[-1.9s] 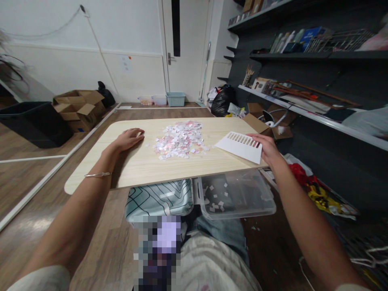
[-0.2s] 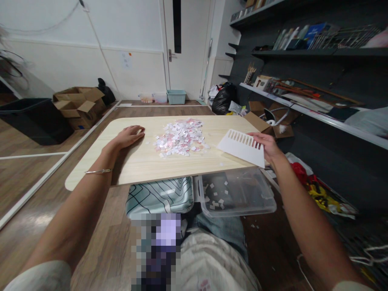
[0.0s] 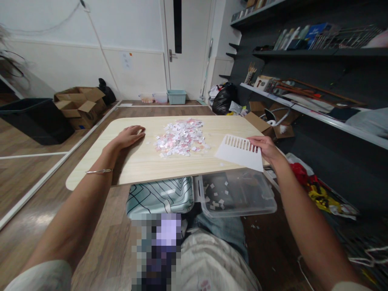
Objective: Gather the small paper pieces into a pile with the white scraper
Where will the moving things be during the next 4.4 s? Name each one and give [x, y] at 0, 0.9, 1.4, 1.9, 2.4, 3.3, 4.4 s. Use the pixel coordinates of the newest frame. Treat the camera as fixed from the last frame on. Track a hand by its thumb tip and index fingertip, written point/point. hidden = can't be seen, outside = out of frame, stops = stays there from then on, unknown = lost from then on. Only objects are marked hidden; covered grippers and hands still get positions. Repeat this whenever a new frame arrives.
white slotted scraper: [241, 152] [240, 147] [242, 149] [244, 148] [243, 150] [247, 157] [231, 137]
right hand: [246, 143]/[246, 141] [247, 140]/[246, 136] [247, 138]/[246, 137] [247, 139]/[247, 137] [246, 141]/[246, 139] [246, 145]/[245, 144] [239, 138]/[239, 132]

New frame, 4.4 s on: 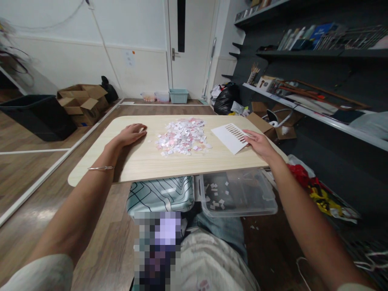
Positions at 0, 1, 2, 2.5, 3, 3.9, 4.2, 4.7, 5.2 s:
white slotted scraper: [232, 137] [233, 142] [234, 144] [244, 150] [256, 159] [237, 185] [222, 188] [207, 195] [202, 206]
right hand: [240, 138]/[241, 132] [243, 139]/[241, 134] [244, 141]/[244, 136] [254, 140]/[250, 137] [270, 153]/[268, 147] [250, 180]/[252, 173] [234, 185]/[237, 176] [220, 193]/[221, 181] [218, 197]/[215, 187]

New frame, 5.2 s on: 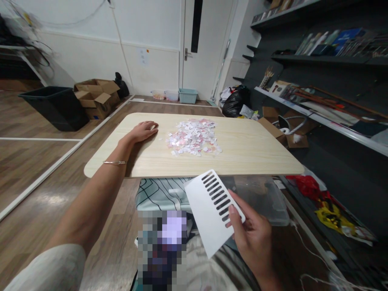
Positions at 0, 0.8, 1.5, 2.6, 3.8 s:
white slotted scraper: [212, 210] [272, 183] [260, 161] [252, 150] [245, 154]
right hand: [229, 203]/[225, 191] [290, 188]/[287, 176] [271, 155]/[274, 151] [255, 141]/[257, 140] [250, 141]/[250, 142]

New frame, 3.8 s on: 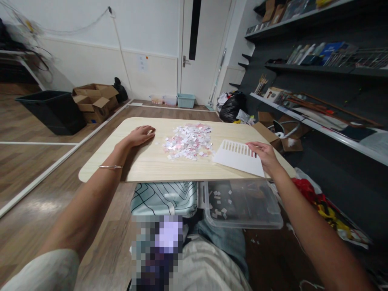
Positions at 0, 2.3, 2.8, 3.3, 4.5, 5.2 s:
left hand: [154, 134]/[155, 131] [139, 127]/[137, 127] unknown

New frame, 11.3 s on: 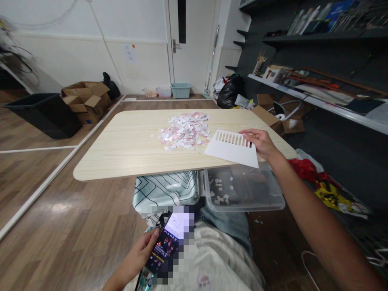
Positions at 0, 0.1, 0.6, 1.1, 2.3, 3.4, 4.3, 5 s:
white slotted scraper: [233, 148] [233, 148] [233, 148] [229, 149] [227, 158] [211, 162] [209, 168] [208, 168]
black smartphone: [169, 242] [172, 240] [174, 236] stops
right hand: [238, 136]/[237, 135] [239, 136]/[238, 135] [239, 136]/[238, 135] [237, 138]/[236, 138] [238, 145]/[239, 145] [224, 145]/[225, 144] [222, 152]/[221, 151] [223, 152]/[221, 150]

